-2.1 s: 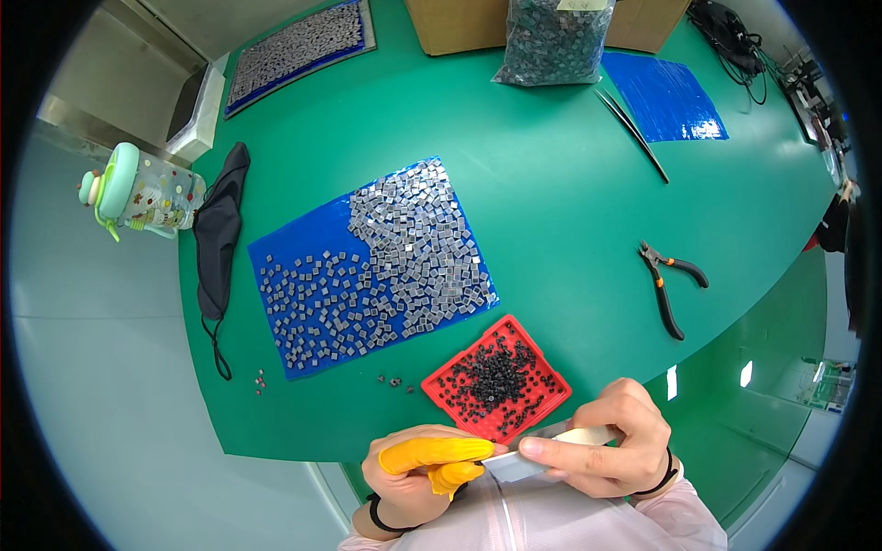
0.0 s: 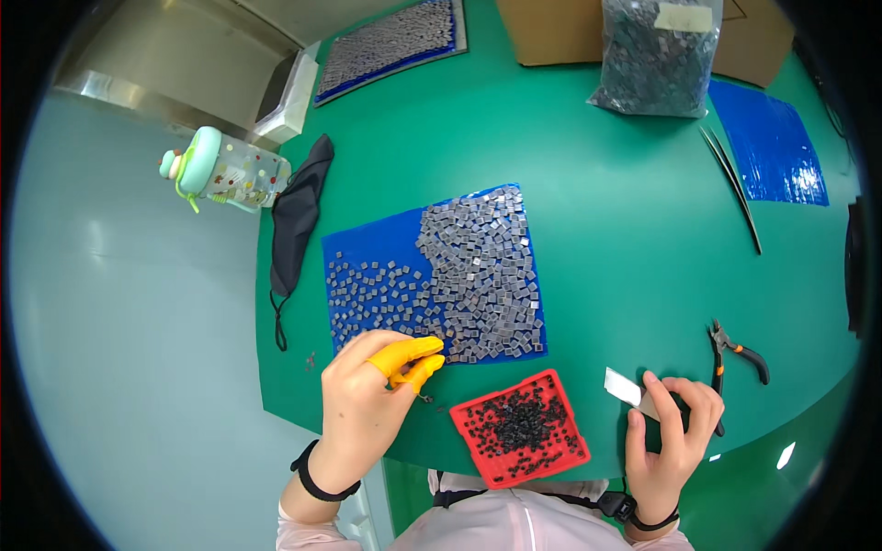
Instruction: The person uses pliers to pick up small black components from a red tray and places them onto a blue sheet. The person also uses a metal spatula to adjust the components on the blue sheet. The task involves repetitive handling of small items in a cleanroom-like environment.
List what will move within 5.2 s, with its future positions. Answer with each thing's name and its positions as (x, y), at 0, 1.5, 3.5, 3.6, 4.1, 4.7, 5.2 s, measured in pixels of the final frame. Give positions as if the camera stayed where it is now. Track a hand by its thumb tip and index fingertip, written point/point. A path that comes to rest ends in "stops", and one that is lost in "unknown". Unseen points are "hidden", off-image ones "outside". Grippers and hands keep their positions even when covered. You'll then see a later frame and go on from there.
black and orange pliers: (728, 358) (728, 358) (566, 483) (567, 484) (565, 483) (563, 484) (567, 490)
small black component: hidden (428, 397) (512, 477) (512, 478) (508, 474) hidden hidden
left hand: (422, 364)/(426, 343) (412, 380)/(419, 360) (488, 485)/(480, 453) (487, 484)/(481, 452) (476, 477)/(478, 446) (480, 475)/(500, 459) (498, 481)/(505, 467)

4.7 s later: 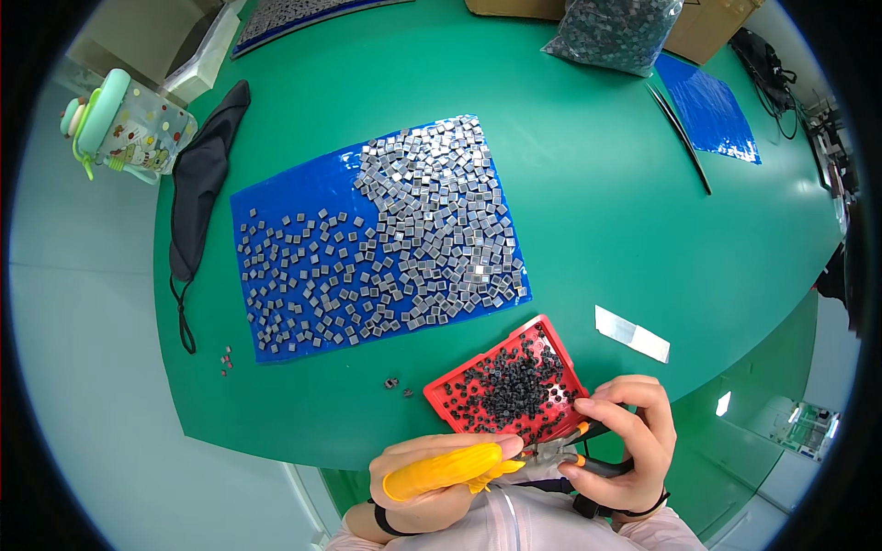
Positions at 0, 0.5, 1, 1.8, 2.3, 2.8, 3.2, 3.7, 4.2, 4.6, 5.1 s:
black and orange pliers: (577, 448) (581, 454) (574, 462) (579, 465) (576, 464) (577, 467) (600, 458) (585, 427) (683, 347) (698, 303) (698, 303)
flat metal blade with taped handle: (633, 333) (633, 333) (633, 333) (633, 333) (633, 333) (633, 333) (633, 333) (633, 333) (633, 333) (633, 333) (640, 311)
small black component: hidden hidden hidden hidden (512, 481) (506, 483) (497, 481) hidden hidden hidden (514, 457)
left hand: (470, 466)/(497, 440) (495, 467)/(508, 447) (510, 477)/(515, 465) (490, 481)/(512, 462) (481, 480)/(500, 460) (494, 480)/(498, 461) (492, 479)/(496, 459) (498, 476)/(496, 451) (488, 443)/(483, 419) (482, 447)/(480, 427) (504, 464)/(495, 422)
right hand: (556, 466)/(582, 409) (563, 469)/(580, 424) (555, 476)/(573, 436) (552, 479)/(577, 432) (549, 480)/(575, 429) (549, 482)/(580, 434) (570, 464)/(599, 413) (574, 442)/(589, 396) (661, 368)/(693, 325) (648, 361)/(674, 321) (665, 345)/(660, 310)

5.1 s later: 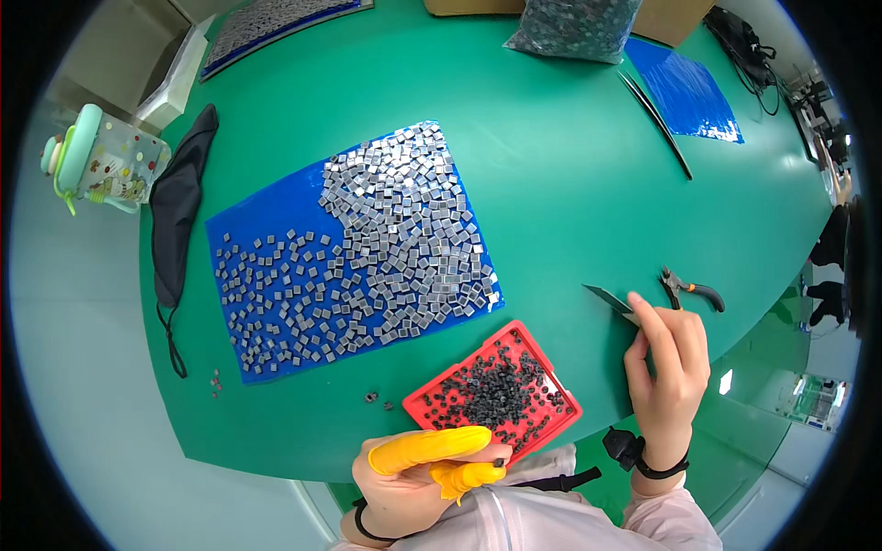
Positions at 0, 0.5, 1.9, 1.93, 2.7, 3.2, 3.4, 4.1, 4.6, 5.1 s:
flat metal blade with taped handle: (622, 307) (557, 447) (556, 440) (556, 440) (564, 444) (576, 472) (565, 481) (566, 470) (575, 449) (546, 462)
small black component: (499, 463) (504, 467) (501, 473) (501, 473) (496, 477) (487, 478) (495, 485) (487, 479) stops
left hand: (489, 471)/(476, 430) (481, 465)/(475, 439) (478, 468)/(461, 449) (479, 468)/(462, 450) (477, 476)/(453, 453) (469, 473)/(442, 444) (473, 472)/(453, 453) (491, 475)/(486, 450) (479, 486)/(446, 445) (476, 484)/(426, 406)
right hand: (652, 338)/(643, 304) (562, 441)/(573, 424) (554, 439)/(566, 430) (554, 439)/(566, 431) (557, 439)/(563, 442) (520, 473)/(531, 450) (509, 482)/(509, 464) (521, 484)/(524, 454) (532, 458)/(540, 425) (529, 468)/(548, 443)

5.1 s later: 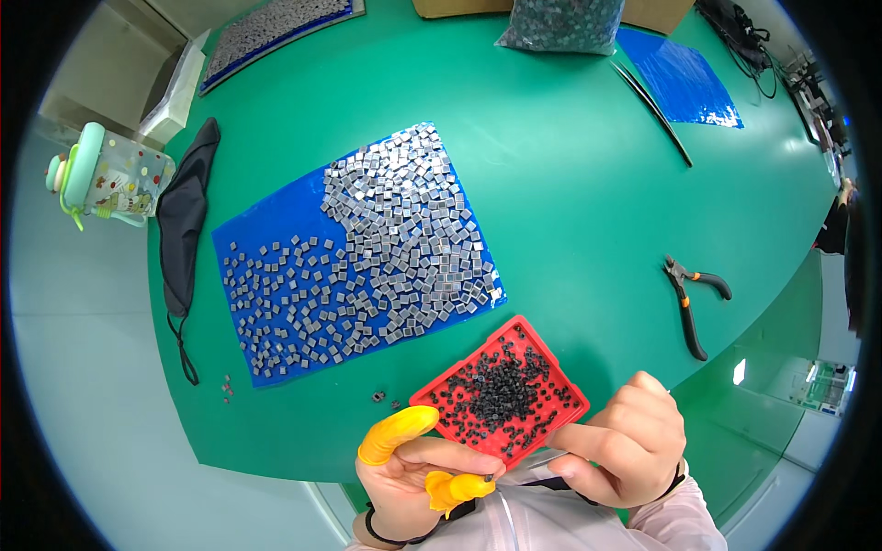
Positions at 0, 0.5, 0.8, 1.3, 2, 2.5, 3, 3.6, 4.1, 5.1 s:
flat metal blade with taped handle: (551, 457) (543, 457) (537, 465) (539, 474) (557, 453) (553, 452) (548, 465) (570, 453) (635, 329) (624, 345)
left hand: (485, 481)/(432, 404) (472, 474)/(439, 428) (468, 477)/(457, 459) (463, 479)/(471, 485) (455, 477)/(451, 450) (467, 478)/(429, 435) (478, 479)/(432, 438) (445, 464)/(430, 428) (388, 445)/(348, 411) (355, 355)/(363, 310)
right hand: (536, 464)/(555, 438) (526, 466)/(546, 433) (520, 474)/(532, 446) (526, 477)/(528, 466) (549, 462)/(559, 440) (535, 460)/(553, 430) (538, 463)/(540, 446) (555, 452)/(549, 439) (612, 353)/(628, 316) (621, 360)/(633, 317)

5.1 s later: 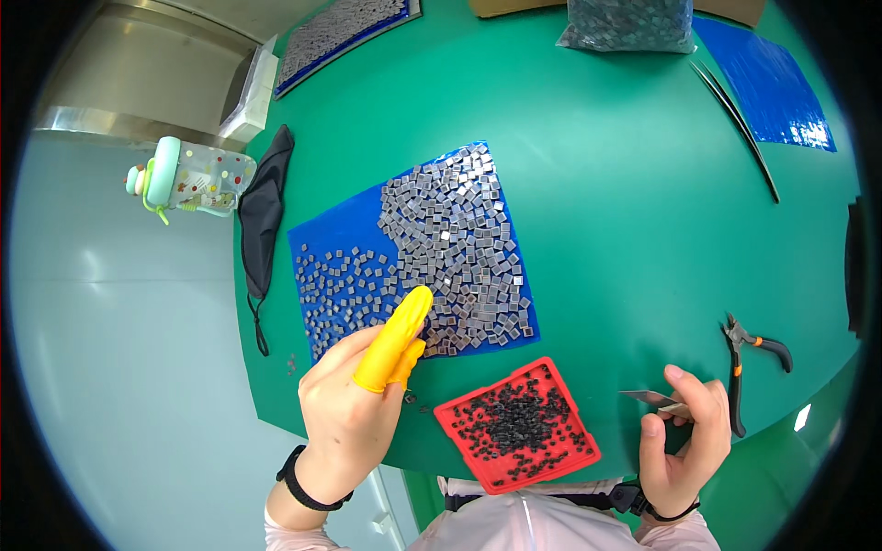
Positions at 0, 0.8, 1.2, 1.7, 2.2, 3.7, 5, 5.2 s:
black and orange pliers: (744, 353) (744, 353) (744, 353) (744, 353) (744, 353) (517, 502) (526, 495) (526, 495)
flat metal blade with taped handle: (659, 402) (658, 401) (655, 400) (659, 397) (648, 366) stops
small black component: (409, 398) (409, 398) (409, 398) (409, 398) (409, 398) (434, 483) (459, 490) (459, 491)
left hand: (400, 357)/(408, 321) (394, 368)/(410, 328) (398, 367)/(410, 327) (393, 370)/(395, 331) (405, 418)/(389, 395) (454, 492)/(443, 468) (468, 485)/(448, 451) (466, 485)/(443, 445)
right hand: (652, 416)/(676, 375) (648, 414)/(671, 375) (651, 412)/(670, 374) (653, 411)/(672, 372) (679, 398)/(680, 344) (500, 522)/(550, 464) (518, 506)/(556, 453) (520, 505)/(557, 453)

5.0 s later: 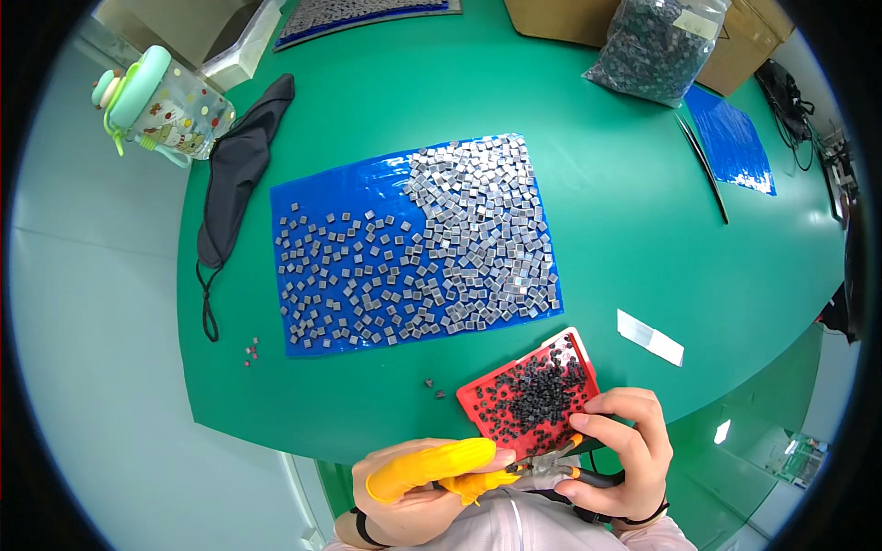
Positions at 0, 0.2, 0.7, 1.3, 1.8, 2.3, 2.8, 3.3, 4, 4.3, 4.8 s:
black and orange pliers: (572, 460) (574, 458) (581, 464) (600, 462) (600, 427) (693, 347) (705, 317) stops
flat metal blade with taped handle: (649, 337) (649, 337) (649, 337) (649, 337) (649, 337) (649, 337) (642, 333) (623, 373) (581, 442) (576, 443) (563, 454)
small black component: (513, 468) (515, 469) (525, 477) (496, 486) (513, 468) (509, 468) (506, 468) (529, 471) (528, 469) (526, 471) hidden
left hand: (491, 472)/(473, 437) (490, 472)/(468, 431) (499, 488)/(503, 461) (489, 477)/(493, 463) (495, 462)/(506, 447) (479, 446)/(481, 435) (476, 452)/(487, 442) (494, 457)/(505, 451) (492, 455)/(498, 450) (489, 455)/(496, 454) (486, 460)/(479, 463)
right hand: (543, 484)/(577, 422) (546, 482)/(579, 420) (555, 483)/(586, 430) (570, 480)/(611, 421) (589, 447)/(615, 399) (676, 371)/(704, 333) (659, 365)/(669, 335) (659, 379)/(655, 362) (572, 450)/(588, 439) (569, 447)/(581, 438) (554, 459)/(560, 448)

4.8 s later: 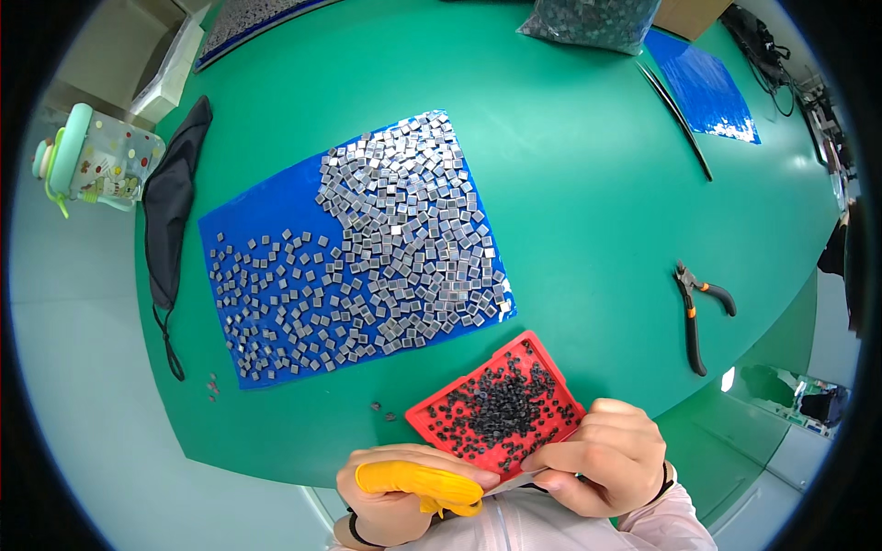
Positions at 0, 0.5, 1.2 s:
flat metal blade with taped handle: (529, 478) (511, 490) (520, 496)
left hand: (450, 482)/(451, 479) (451, 485)/(460, 480) (428, 489)/(454, 485)
right hand: (526, 475)/(535, 460) (518, 485)/(519, 481) (519, 493)/(517, 486)

